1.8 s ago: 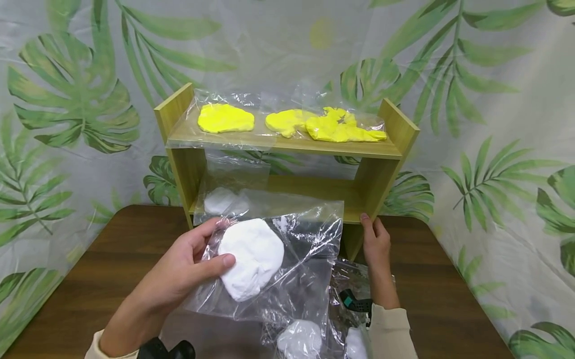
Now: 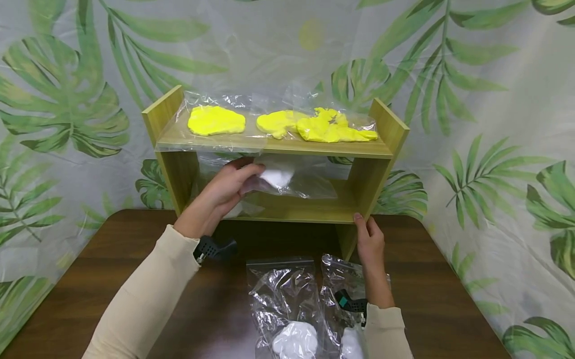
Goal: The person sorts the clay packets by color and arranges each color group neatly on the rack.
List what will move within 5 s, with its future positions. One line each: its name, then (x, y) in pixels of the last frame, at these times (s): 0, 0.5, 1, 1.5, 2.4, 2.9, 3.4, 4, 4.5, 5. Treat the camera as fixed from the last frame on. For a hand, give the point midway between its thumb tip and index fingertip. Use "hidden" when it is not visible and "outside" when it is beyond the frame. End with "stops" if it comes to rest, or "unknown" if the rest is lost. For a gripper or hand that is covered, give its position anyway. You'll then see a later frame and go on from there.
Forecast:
white clay in clear bag: (277, 176) (277, 172) (271, 185) (271, 193) (265, 194) stops
left hand: (269, 165) (269, 166) (268, 178) (264, 187) (255, 187) (253, 191) (254, 190) (251, 214) (249, 244) (246, 285)

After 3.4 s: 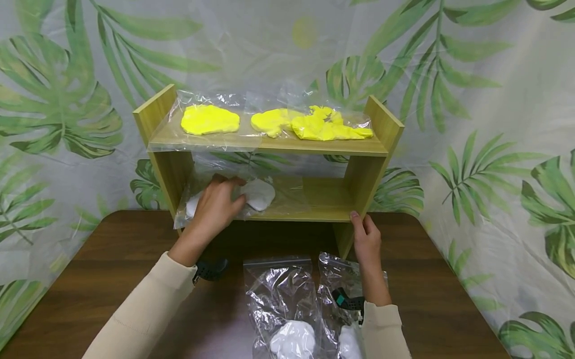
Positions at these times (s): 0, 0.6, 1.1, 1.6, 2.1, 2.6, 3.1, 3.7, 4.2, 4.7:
white clay in clear bag: (291, 329) (291, 329) (291, 329) (291, 329) (291, 329) (291, 329) (291, 329) (288, 329) (276, 326) (272, 327)
left hand: (249, 190) (246, 213) (244, 244) (242, 285) (251, 314) (259, 330) (262, 339) (262, 334) (251, 324) (256, 324)

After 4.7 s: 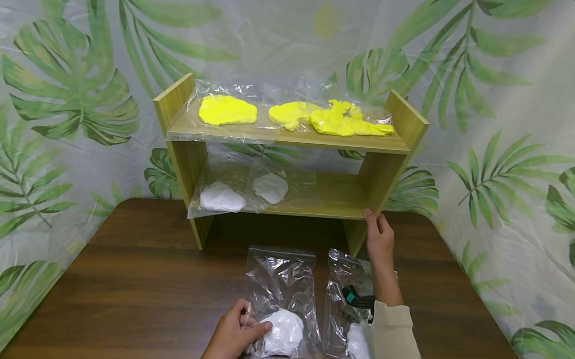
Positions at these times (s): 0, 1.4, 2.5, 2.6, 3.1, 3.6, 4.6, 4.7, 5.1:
white clay in clear bag: (281, 321) (274, 318) (272, 314) (272, 313) (270, 312) (274, 303) (289, 277) (291, 276) (301, 266)
left hand: (266, 318) (268, 320) (267, 312) (266, 311) (265, 308) (268, 298) (281, 269) (283, 267) (290, 255)

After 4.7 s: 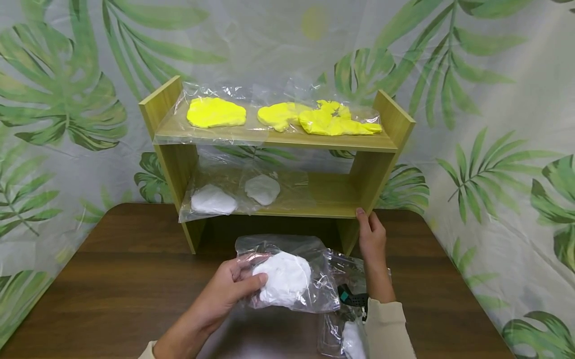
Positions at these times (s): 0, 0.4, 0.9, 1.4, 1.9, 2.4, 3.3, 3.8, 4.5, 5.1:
white clay in clear bag: (284, 276) (293, 266) (303, 232) (310, 185) (314, 178) (314, 179) (300, 188) (298, 193) stops
left hand: (275, 268) (281, 256) (285, 217) (295, 174) (304, 169) (309, 168) (295, 178) (292, 185) (287, 180) (282, 182)

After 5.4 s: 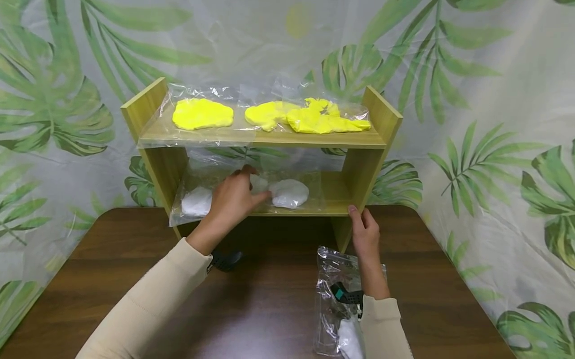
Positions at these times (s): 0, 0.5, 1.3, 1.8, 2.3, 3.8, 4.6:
left hand: (268, 182) (246, 188) (200, 199) (179, 205) (172, 211) (185, 201) (186, 203)

